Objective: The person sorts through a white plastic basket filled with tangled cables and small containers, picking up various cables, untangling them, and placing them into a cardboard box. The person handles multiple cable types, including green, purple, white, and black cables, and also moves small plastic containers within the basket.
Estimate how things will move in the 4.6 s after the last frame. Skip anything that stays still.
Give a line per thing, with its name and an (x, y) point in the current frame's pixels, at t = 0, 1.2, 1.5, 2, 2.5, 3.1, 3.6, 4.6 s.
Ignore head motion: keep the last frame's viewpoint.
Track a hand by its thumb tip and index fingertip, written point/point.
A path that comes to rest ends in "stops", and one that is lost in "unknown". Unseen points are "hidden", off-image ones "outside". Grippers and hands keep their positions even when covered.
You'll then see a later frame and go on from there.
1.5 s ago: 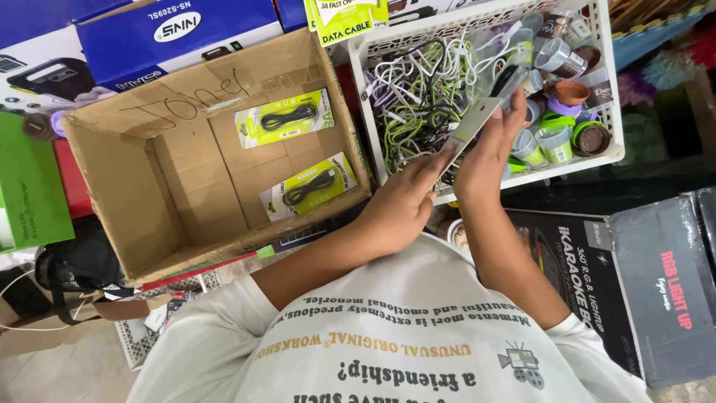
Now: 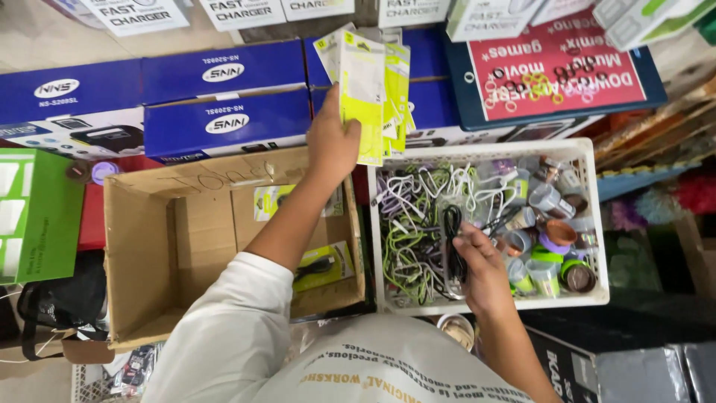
yellow-green packaging card: (362, 95) (372, 123) stops
black data cable: (453, 241) (418, 215) (433, 212) (446, 230) (443, 237) (479, 249) (468, 259) (505, 219)
clear plastic blister tray: (453, 244) (498, 202) (535, 207) hidden hidden hidden hidden hidden
left hand: (351, 121)/(336, 83) (426, 219)/(433, 201) (435, 240)/(442, 212) (435, 235)/(445, 228) (445, 250)/(444, 232) (463, 260)/(463, 250) (445, 259)/(452, 286) (394, 226)/(392, 211)
right hand: (460, 242)/(459, 226) (488, 223)/(500, 198) (533, 215)/(542, 191) (457, 240)/(463, 227) (455, 238)/(458, 235) (520, 217)/(519, 220) (521, 208)/(522, 209) (644, 228)/(641, 233)

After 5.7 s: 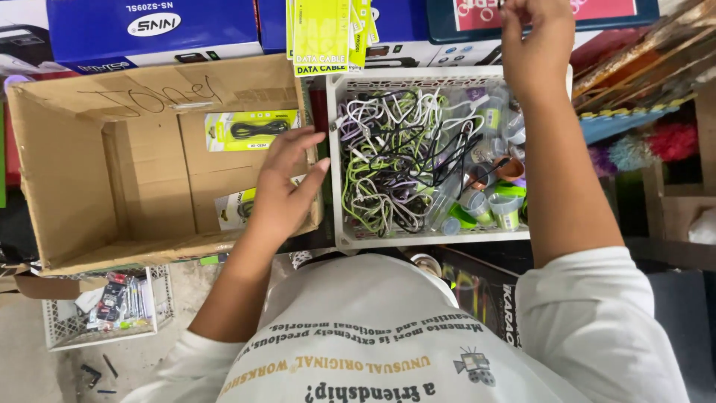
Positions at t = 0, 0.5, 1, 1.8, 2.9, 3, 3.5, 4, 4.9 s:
yellow-green packaging card: (244, 208) (244, 208) (247, 207) (220, 206) (147, 119) (174, 125) (272, 161) (277, 177) outside
black data cable: (247, 209) (247, 209) (247, 207) (220, 213) hidden hidden hidden (425, 122) (442, 131)
clear plastic blister tray: (247, 209) (247, 209) (247, 207) (220, 213) hidden hidden hidden (427, 120) (446, 128)
left hand: (328, 166)/(324, 139) (265, 177)/(257, 154) (251, 195)/(238, 165) (252, 215)/(254, 194) (228, 189)/(209, 135) (243, 192)/(231, 138) (294, 227)/(301, 174) (267, 215)/(310, 176) (328, 21)/outside
right hand: (512, 17)/(514, 17) outside unknown

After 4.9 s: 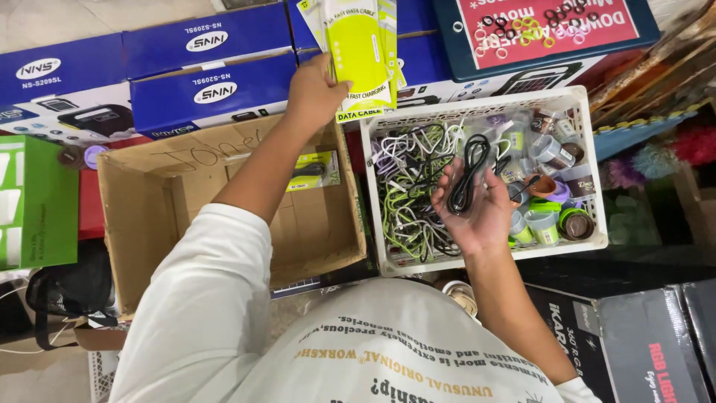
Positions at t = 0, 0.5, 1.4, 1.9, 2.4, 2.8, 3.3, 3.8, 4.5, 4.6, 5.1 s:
yellow-green packaging card: (358, 50) (359, 79) stops
black data cable: (469, 174) (425, 174) (399, 203) (405, 190) (413, 190) (418, 188) (422, 247) (431, 223) (415, 215) (413, 213) (411, 188)
clear plastic blister tray: (472, 170) (427, 170) (524, 138) hidden hidden hidden hidden hidden hidden hidden hidden
left hand: (350, 82)/(341, 63) (391, 156)/(407, 150) (399, 193)/(419, 188) (412, 215)/(423, 195) (414, 220)/(427, 198) (414, 201)/(410, 201) (418, 229)/(417, 254) (432, 234)/(430, 218) (414, 223)/(413, 198) (410, 219)/(408, 196) (405, 187)/(405, 167)
right hand: (493, 168)/(461, 162) (441, 177)/(431, 166) (518, 141)/(518, 126) (419, 201)/(423, 189) (422, 205)/(427, 200) (442, 208)/(444, 209) (471, 191)/(475, 189) (524, 122)/(532, 120) (506, 30)/(505, 24) (503, 34)/(505, 25) (456, 193)/(437, 164)

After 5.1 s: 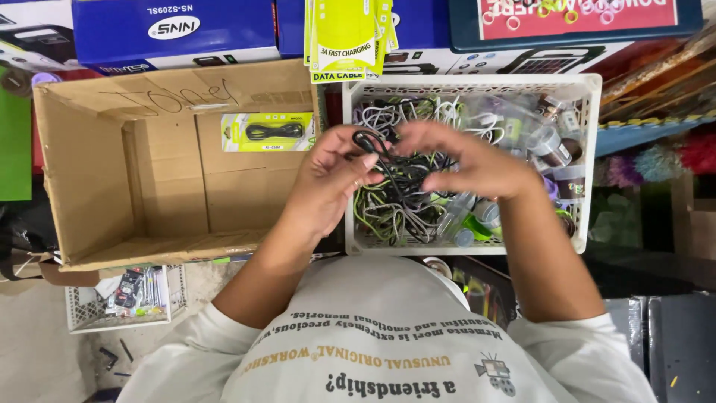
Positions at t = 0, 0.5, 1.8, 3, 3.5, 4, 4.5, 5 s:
yellow-green packaging card: (267, 132) (267, 132) (267, 132) (264, 157) (269, 188) (199, 136) (232, 153) (247, 178)
black data cable: (386, 160) (398, 179) (427, 172) (427, 172) hidden hidden hidden hidden
black data cable: (274, 132) (274, 132) (274, 132) (262, 158) (274, 183) (283, 163) (296, 136) (314, 98)
clear plastic blister tray: (274, 132) (274, 132) (274, 132) (262, 158) (274, 183) (283, 163) (296, 136) (314, 98)
left hand: (369, 160)/(372, 137) (357, 171)/(359, 155) (299, 154)/(313, 140) (232, 177)/(243, 144) (250, 198)/(247, 177) (143, 144)/(119, 111) (225, 196)/(181, 131) (221, 247)/(221, 183)
right hand: (425, 172)/(408, 137) (383, 226)/(386, 176) (455, 157)/(451, 137) (275, 167)/(266, 149) (281, 167)/(276, 161) (226, 158)/(227, 154) (235, 156)/(224, 141) (316, 117)/(288, 102)

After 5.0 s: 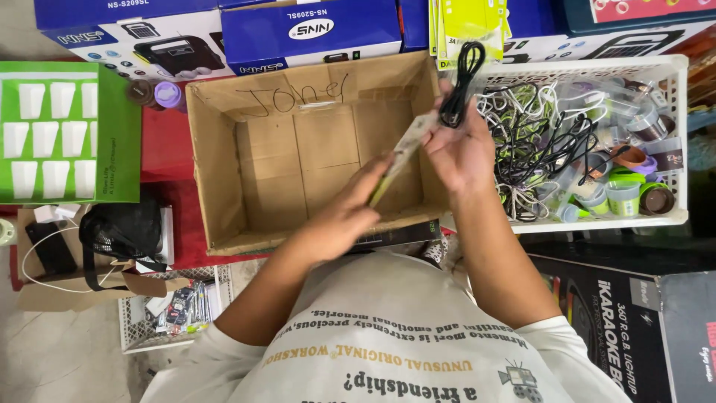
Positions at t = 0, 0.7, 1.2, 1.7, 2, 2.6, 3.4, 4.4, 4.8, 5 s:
yellow-green packaging card: (401, 157) (381, 145) (383, 109) outside outside stops
black data cable: (461, 84) (375, 162) (374, 151) (387, 159) (411, 152) (494, 144) (661, 154) (613, 141) (600, 143) (594, 165)
clear plastic blister tray: (461, 84) (374, 162) (370, 153) (383, 159) (410, 152) (478, 148) (577, 118) (639, 95) hidden hidden
left hand: (381, 220)/(388, 159) (362, 147)/(383, 148) (370, 136)/(376, 134) (380, 149)/(385, 142) (393, 149)/(403, 136) (464, 140)/(477, 129) (581, 121)/(553, 97) (585, 157)/(569, 166) (568, 139)/(570, 167) (562, 152)/(571, 160)
right hand: (474, 99)/(445, 86) (392, 168)/(387, 167) (420, 160)/(413, 150) (515, 19)/(516, 10) (519, 6)/outside (495, 149)/(499, 132) (664, 151)/(670, 150) (629, 127)/(641, 120) (634, 127)/(639, 124) (634, 171)/(632, 172)

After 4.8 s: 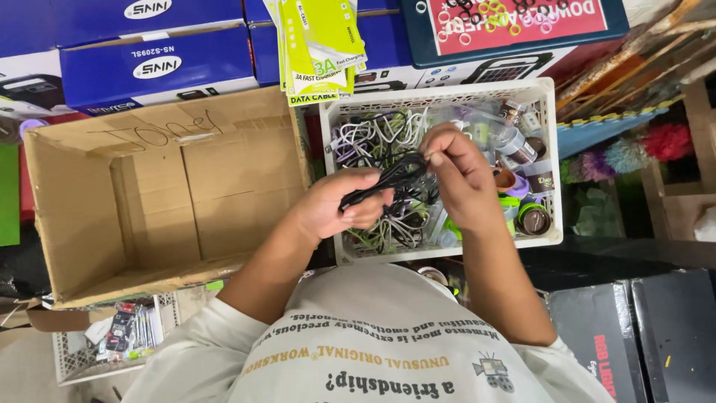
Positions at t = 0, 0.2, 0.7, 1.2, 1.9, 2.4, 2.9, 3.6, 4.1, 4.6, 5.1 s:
black data cable: (386, 182) (387, 204) (406, 173) (374, 164) (371, 158) (366, 142) (374, 152) (434, 95) (387, 159) (430, 106) (407, 132)
left hand: (371, 177)/(378, 204) (371, 189)/(389, 194) (398, 184)/(400, 167) (369, 180)/(367, 162) (357, 177)/(357, 162) (360, 170)/(349, 139) (331, 168)/(321, 124) (342, 196)/(327, 152) (377, 177)/(362, 126) (338, 140)/(341, 113) (382, 182)/(380, 146)
right hand: (430, 160)/(432, 157) (431, 205)/(432, 206) (461, 130)/(461, 137) (480, 44)/(481, 35) outside (471, 11)/(471, 16) (427, 125)/(428, 115) (448, 103)/(442, 93) (427, 140)/(430, 130) (593, 124)/(591, 132) (470, 140)/(475, 132)

